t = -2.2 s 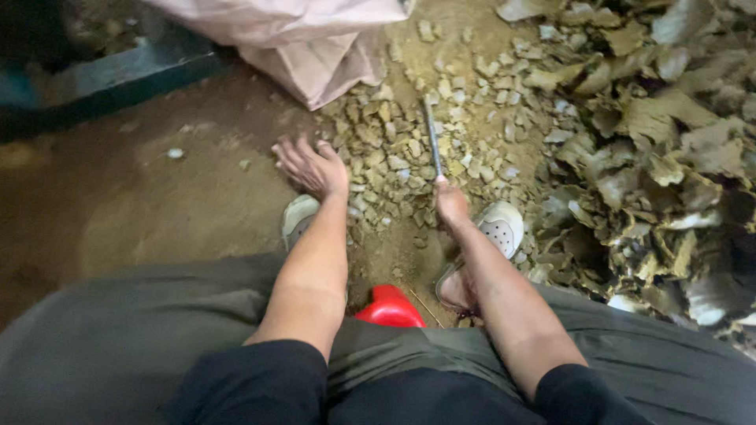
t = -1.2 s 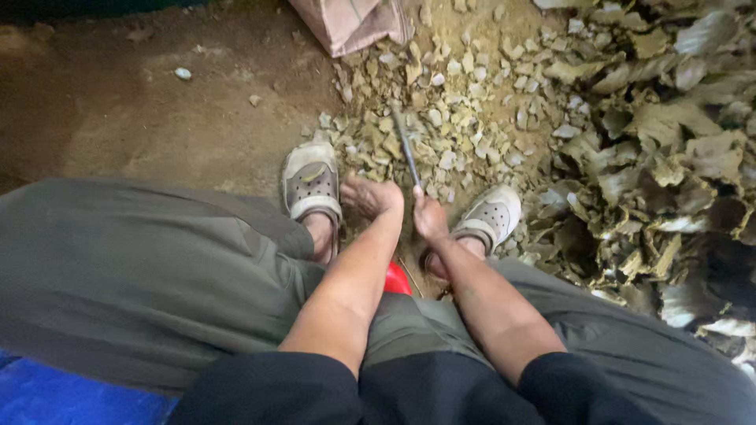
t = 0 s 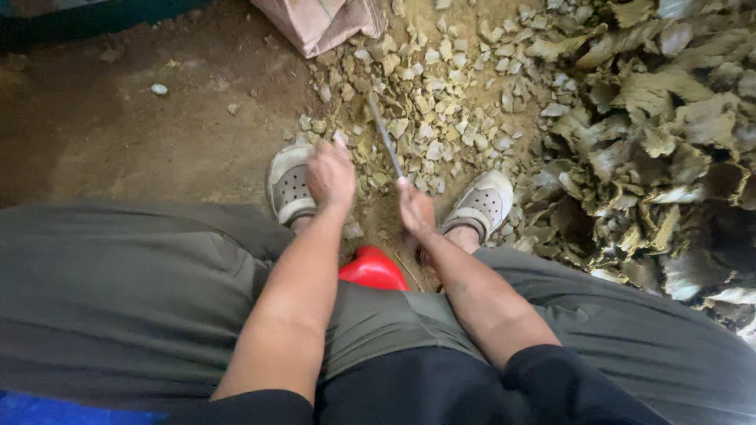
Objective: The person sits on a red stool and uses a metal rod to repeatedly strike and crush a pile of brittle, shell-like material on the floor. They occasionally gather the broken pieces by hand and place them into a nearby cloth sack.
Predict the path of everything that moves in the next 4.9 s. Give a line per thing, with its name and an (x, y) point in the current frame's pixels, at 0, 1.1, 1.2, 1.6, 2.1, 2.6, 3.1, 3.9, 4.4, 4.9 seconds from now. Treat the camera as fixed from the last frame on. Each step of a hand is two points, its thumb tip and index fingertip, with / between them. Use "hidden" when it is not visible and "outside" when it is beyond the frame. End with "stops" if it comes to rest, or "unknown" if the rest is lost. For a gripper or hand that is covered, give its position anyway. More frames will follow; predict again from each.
metal rod: (385, 137) (548, 160) (543, 163) (514, 161) stops
bunch of small crushed shell-like pieces: (402, 118) (402, 118) (402, 118) (402, 118) (387, 129) (375, 114) (363, 79) (364, 100) (370, 131) (387, 114)
left hand: (343, 149)/(337, 157) (354, 135)/(342, 123) (355, 142)/(349, 146) (373, 236)/(364, 229) (386, 208)/(373, 186) (300, 155)/(315, 78) (301, 68)/(313, 30) (276, 110)/(283, 73) (320, 162)/(318, 123) (332, 126)/(290, 119)
right hand: (404, 177)/(405, 188) (536, 192)/(540, 209) (524, 198)/(539, 200) (504, 131)/(519, 132) (441, 105)/(448, 97) (427, 67)/(445, 47) outside outside (369, 88)/(364, 77) (475, 93)/(486, 77)

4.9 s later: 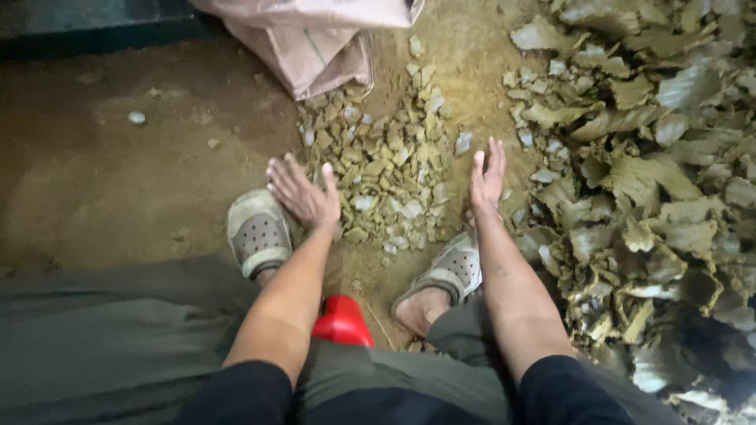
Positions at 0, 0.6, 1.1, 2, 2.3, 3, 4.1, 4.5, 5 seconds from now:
bunch of small crushed shell-like pieces: (384, 165) (383, 165) (421, 107) (380, 168) (378, 194) (399, 208) outside (384, 191) (398, 186)
left hand: (326, 169)/(285, 156) (386, 160)/(362, 130) (432, 82)/(417, 64) (323, 110)/(282, 96) (332, 104)/(280, 87) (369, 170)/(360, 144) outside outside (325, 80)/(318, 67)
right hand: (478, 157)/(492, 143) (396, 139)/(395, 129) (446, 82)/(424, 71) (428, 90)/(451, 66) (392, 84)/(393, 66) (443, 187)/(459, 165) outside (401, 126)/(408, 107) (322, 226)/(303, 205)

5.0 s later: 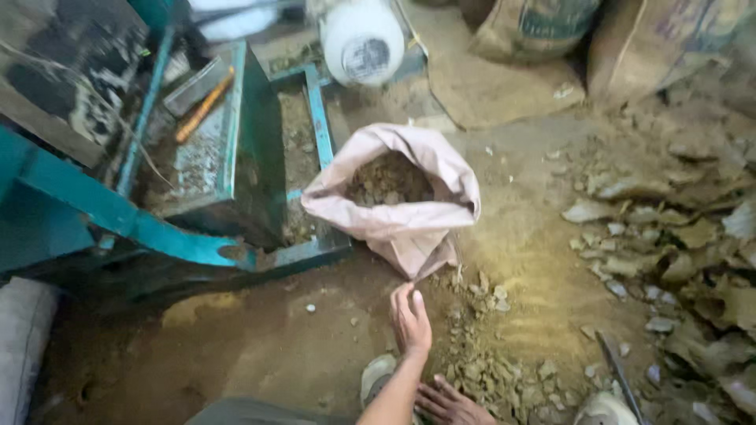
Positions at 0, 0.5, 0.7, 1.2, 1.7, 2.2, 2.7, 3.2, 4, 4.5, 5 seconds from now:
bunch of small crushed shell-like pieces: (490, 366) (487, 331) (478, 343) (488, 332) (482, 323) (483, 323) (505, 318) (489, 322) (480, 328) (460, 245) (483, 351)
left hand: (415, 290)/(409, 282) (407, 308)/(402, 302) (412, 309)/(407, 303) (418, 312)/(412, 307) (422, 310)/(417, 305) (419, 312)/(414, 304) (440, 327)/(431, 321) (459, 324)/(430, 308) (477, 299)/(466, 289) (450, 224)/(437, 211) (300, 197)/(299, 191)
right hand: (428, 414)/(408, 393) (458, 385)/(434, 362) (450, 402)/(424, 386) (476, 416)/(449, 403) (500, 334)/(552, 322) (509, 343)/(545, 357) (552, 342)/(590, 339) (531, 305)/(554, 289) (482, 297)/(474, 292) (462, 212)/(452, 207) (521, 136)/(522, 146)

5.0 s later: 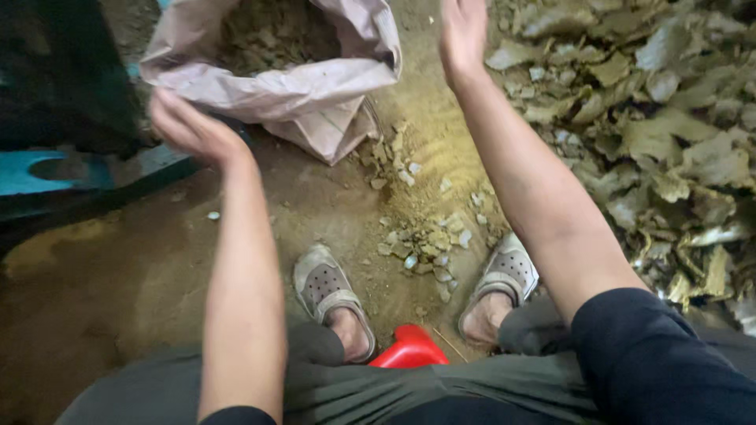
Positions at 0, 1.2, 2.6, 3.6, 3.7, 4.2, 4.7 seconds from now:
bunch of small crushed shell-like pieces: (423, 242) (422, 225) (424, 227) (353, 109) (315, 58) (427, 277) (424, 253)
left hand: (171, 100)/(169, 93) (408, 215)/(404, 197) (417, 232)/(405, 212) (345, 109)/(331, 96) (308, 51)/(296, 40) (218, 140)/(175, 114) (275, 246)/(240, 190)
right hand: outside/(446, 3) (409, 218)/(406, 200) (430, 226)/(433, 209) (359, 95)/(345, 83) (323, 37)/(310, 35) (415, 244)/(409, 212) (411, 289)/(381, 283)

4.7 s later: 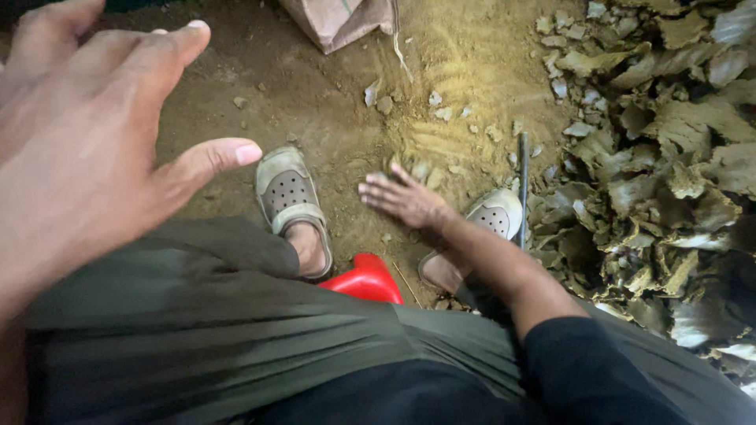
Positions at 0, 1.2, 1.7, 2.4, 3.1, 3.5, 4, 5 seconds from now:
bunch of small crushed shell-like pieces: (419, 177) (439, 133) (439, 133) (422, 129) (442, 124) (436, 126) (430, 117) (431, 91)
left hand: (243, 156)/(183, 34) (259, 204)/(255, 74) (258, 199)/(252, 69) (269, 205)/(258, 68) (280, 222)/(282, 86) (325, 204)/(343, 151) (381, 152)/(372, 118) (437, 95)/(427, 71)
right hand: (390, 211)/(360, 197) (424, 193)/(468, 190) (505, 147)/(539, 164) (445, 126)/(481, 101) (378, 142)/(388, 107) (392, 191)/(431, 140) (402, 135)/(448, 96) (443, 91)/(442, 78)

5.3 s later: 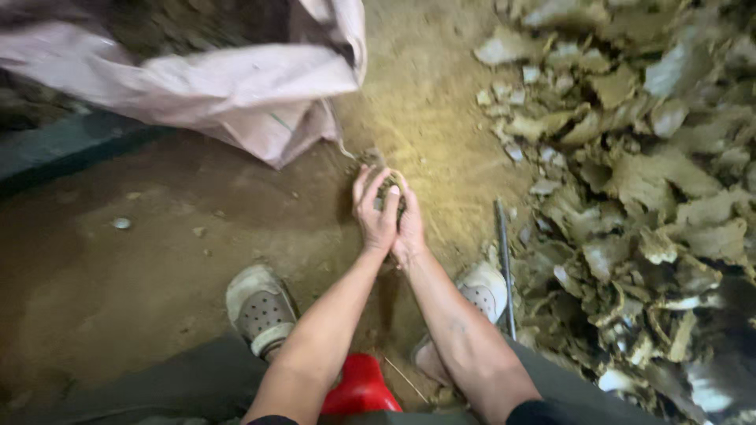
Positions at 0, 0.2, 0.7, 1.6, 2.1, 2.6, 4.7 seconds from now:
bunch of small crushed shell-like pieces: (389, 195) (387, 172) (387, 256) (365, 178) (345, 166) (357, 168) hidden
left hand: (394, 187)/(386, 170) (393, 163)/(383, 139) outside (140, 386)/(121, 270) (163, 387)/(152, 269) (159, 400)/(151, 277) (176, 369)/(187, 295)
right hand: (404, 182)/(389, 172) (409, 152)/(387, 137) outside (347, 199)/(381, 155) (320, 182)/(341, 146) (321, 188)/(327, 154) (514, 235)/(522, 215)

